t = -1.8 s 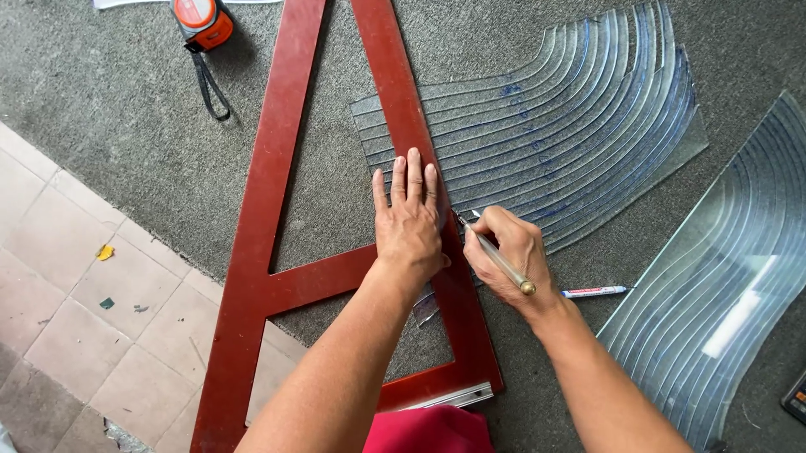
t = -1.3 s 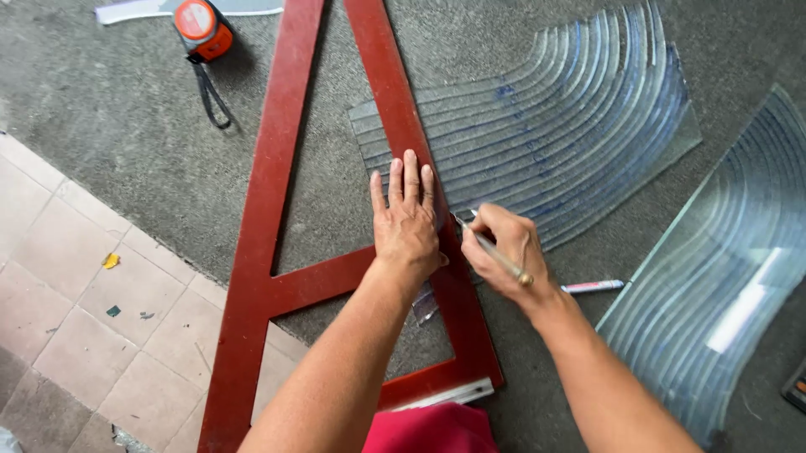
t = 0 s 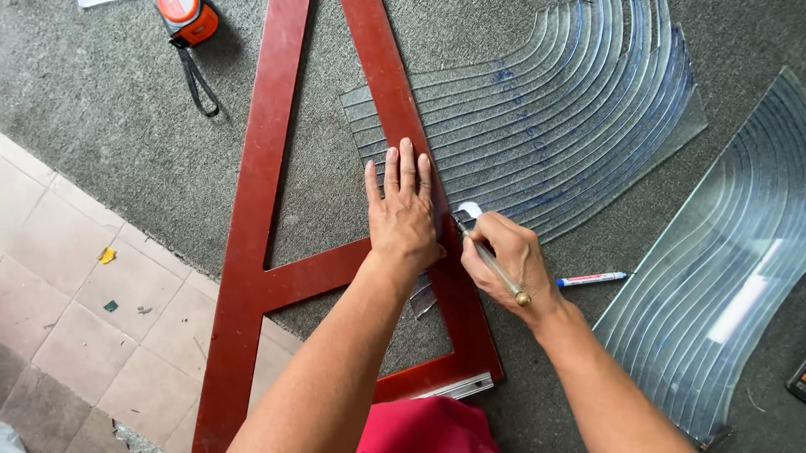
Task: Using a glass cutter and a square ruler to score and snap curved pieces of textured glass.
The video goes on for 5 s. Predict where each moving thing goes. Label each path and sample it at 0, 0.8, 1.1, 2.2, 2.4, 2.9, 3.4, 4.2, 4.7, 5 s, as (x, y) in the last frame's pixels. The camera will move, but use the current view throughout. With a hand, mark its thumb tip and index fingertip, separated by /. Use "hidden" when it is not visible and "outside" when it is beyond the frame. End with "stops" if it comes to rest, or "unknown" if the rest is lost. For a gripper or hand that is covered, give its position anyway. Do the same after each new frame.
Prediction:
pen-style glass cutter with brass end: (492, 266) (510, 271) (494, 272) (497, 285) (500, 290) (502, 292) (500, 301) (502, 319) (503, 327) (510, 344)
left hand: (436, 232)/(422, 156) (435, 250)/(416, 153) (434, 249)/(417, 153) (435, 249)/(415, 150) (431, 240)/(416, 150) (432, 245)/(411, 146) (432, 248)/(412, 150) (433, 246)/(412, 146) stops
right hand: (464, 237)/(474, 248) (479, 247)/(487, 254) (466, 245)/(476, 255) (470, 254)/(479, 263) (472, 259)/(483, 268) (470, 261)/(481, 272) (471, 270)/(483, 280) (473, 284)/(486, 295) (475, 291)/(484, 301) (483, 304)/(490, 315)

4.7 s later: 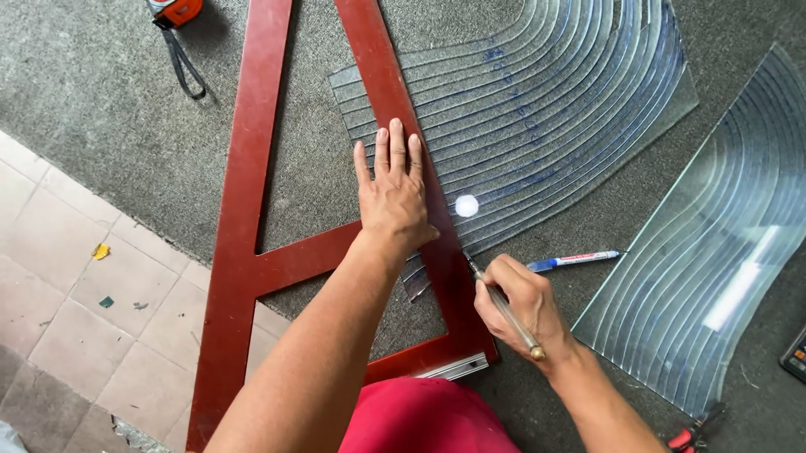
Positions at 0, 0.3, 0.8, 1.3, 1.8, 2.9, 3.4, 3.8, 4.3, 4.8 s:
red triangular square ruler: (309, 258) (309, 258) (290, 296) (388, 306) (281, 80) outside outside stops
pen-style glass cutter with brass end: (505, 310) (509, 324) (506, 375) (548, 403) (624, 448) (550, 328) (548, 359) (572, 329) (557, 307) (557, 307)
long curved glass strip: (482, 43) (482, 43) (482, 43) (482, 43) (482, 43) (482, 43) (499, 66) (507, 62) outside outside
left hand: (435, 239)/(411, 137) (435, 235)/(412, 134) (414, 247)/(340, 166) unknown
right hand: (477, 280)/(487, 289) (485, 293)/(493, 304) (463, 343)/(494, 320) (492, 376)/(533, 357) (598, 433)/(602, 415) (539, 333)/(554, 321) (538, 368)/(553, 358) (555, 311)/(579, 298) (409, 9)/outside outside/(416, 35)

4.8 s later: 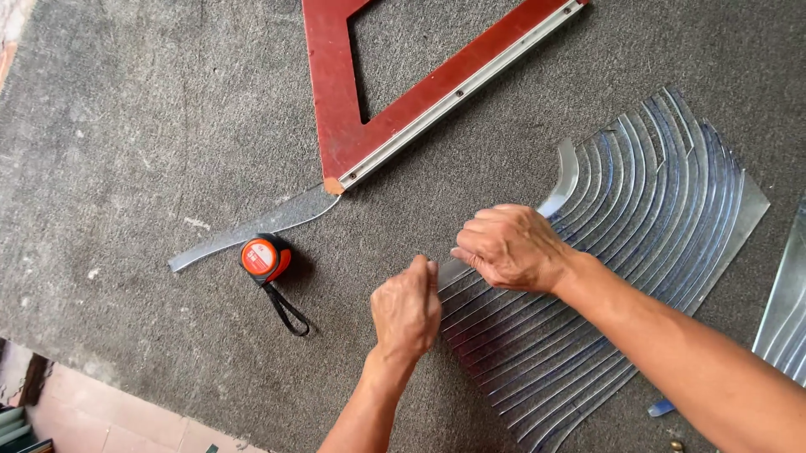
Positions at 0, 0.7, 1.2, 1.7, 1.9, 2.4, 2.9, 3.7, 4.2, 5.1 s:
long curved glass strip: (549, 205) (540, 189) (527, 202) stops
long curved glass strip: (565, 211) (565, 211) (567, 198) (570, 204) (570, 205) (564, 215) (564, 213) (541, 200) (530, 206) (537, 212)
short glass offcut: hidden (418, 258) (403, 266) stops
short glass offcut: hidden hidden hidden hidden hidden hidden (408, 284) (407, 276) (413, 269) (392, 286)
left hand: (430, 261)/(430, 283) (407, 253)/(405, 247) (452, 283)/(435, 275) (454, 288)/(443, 278) (458, 278)/(452, 287) (451, 281)/(443, 302) (417, 293)/(402, 283) (407, 290)/(390, 275) (415, 276)/(402, 264) (481, 265)/(459, 236)
right hand: (453, 241)/(480, 254) (479, 235)/(487, 224) (496, 251)/(505, 235) (491, 256)/(503, 244) (492, 250)/(501, 248) (470, 255)/(500, 264) (478, 256)/(497, 253) (525, 242)/(522, 227) (515, 228)/(519, 217) (552, 216)/(569, 192)

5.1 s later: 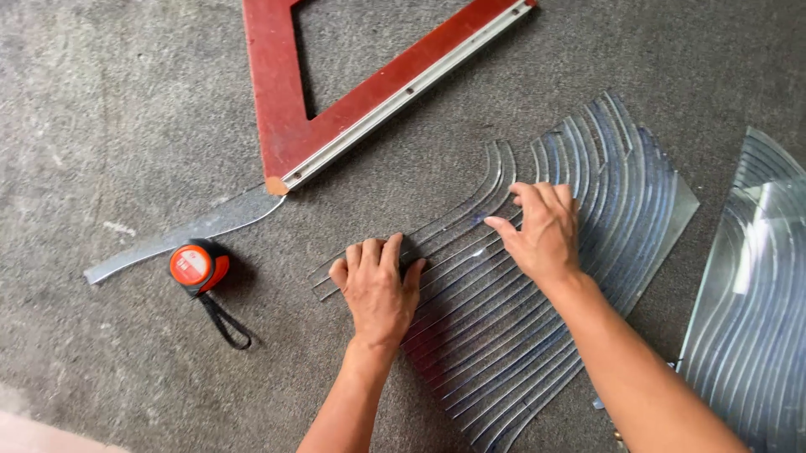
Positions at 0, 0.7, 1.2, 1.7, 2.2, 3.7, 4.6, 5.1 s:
long curved glass strip: (501, 223) (501, 223) (501, 223) (525, 240) (514, 247) (500, 227) (490, 219) (490, 212)
short glass offcut: (331, 292) (362, 266) (344, 268) stops
short glass offcut: hidden hidden hidden hidden hidden (360, 280) (358, 277) (337, 279)
left hand: (425, 267)/(401, 239) (355, 297)/(314, 273) (382, 312)/(354, 293) (407, 284)/(391, 277) (397, 291)/(391, 310) (361, 292)/(354, 283) (360, 291)/(314, 270) (426, 270)/(395, 233)
right hand: (494, 216)/(510, 193) (557, 342)/(562, 323) (572, 444)/(578, 426) (546, 392)/(545, 377) (430, 276)/(444, 271) (408, 271)/(425, 258) (483, 230)/(497, 213) (487, 219)/(509, 197)

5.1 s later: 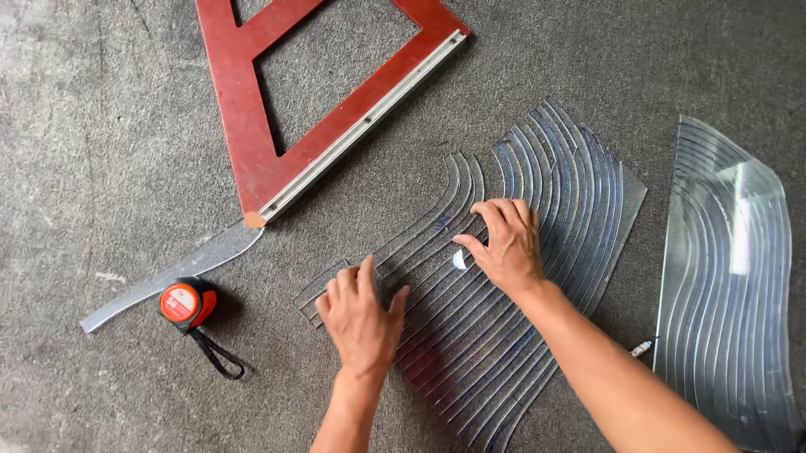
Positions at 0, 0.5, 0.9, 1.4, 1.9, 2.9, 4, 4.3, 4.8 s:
long curved glass strip: (508, 186) (508, 186) (508, 186) (508, 186) (508, 186) (508, 186) (504, 267) (495, 281) (488, 263)
left hand: (406, 289)/(371, 258) (418, 274)/(386, 241) (417, 262)/(387, 239) (416, 266)/(391, 233) (453, 242)/(437, 208) (448, 254)/(439, 230) (387, 363)/(391, 375) (430, 386)/(393, 396) (365, 360)/(353, 347)
right hand: (458, 234)/(474, 211) (476, 209)/(487, 198) (481, 190)/(486, 187) (482, 188)/(483, 179) (551, 312)/(554, 297) (584, 399)/(595, 382) (435, 344)/(445, 310) (430, 371)/(458, 351) (415, 342)/(431, 327)

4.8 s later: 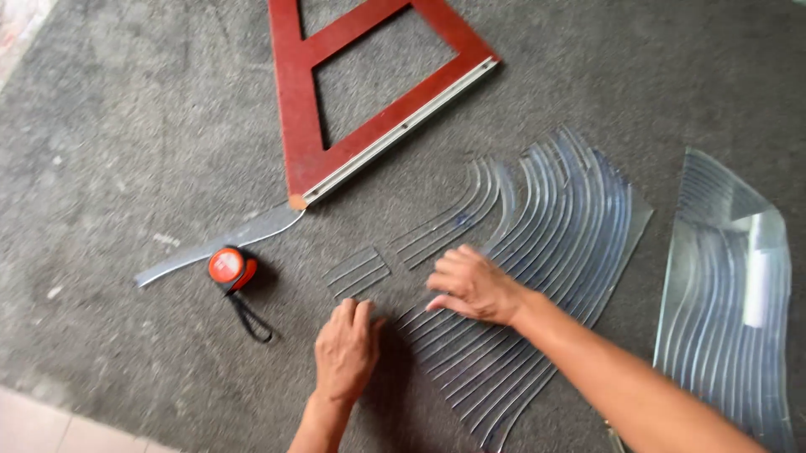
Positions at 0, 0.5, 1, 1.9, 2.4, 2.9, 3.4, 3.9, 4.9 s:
long curved glass strip: (499, 235) (502, 216) (482, 233) stops
short glass offcut: (382, 316) (354, 323) (345, 328) (345, 328) (345, 328) (373, 308) (374, 292) (367, 286) (367, 286)
left hand: (380, 318)/(371, 305) (426, 287)/(407, 270) (422, 275)/(404, 265) (424, 277)/(393, 240) (409, 284)/(382, 257) (356, 323)/(348, 311) (363, 304)/(358, 299) (427, 308)/(404, 297) (439, 300)/(430, 322)
right hand: (427, 304)/(442, 293) (486, 236)/(486, 228) (506, 209)/(511, 212) (508, 197)/(514, 187) (513, 332)/(520, 313) (510, 403)/(511, 382) (543, 430)/(545, 410) (537, 436)/(538, 417) (447, 270)/(473, 283)

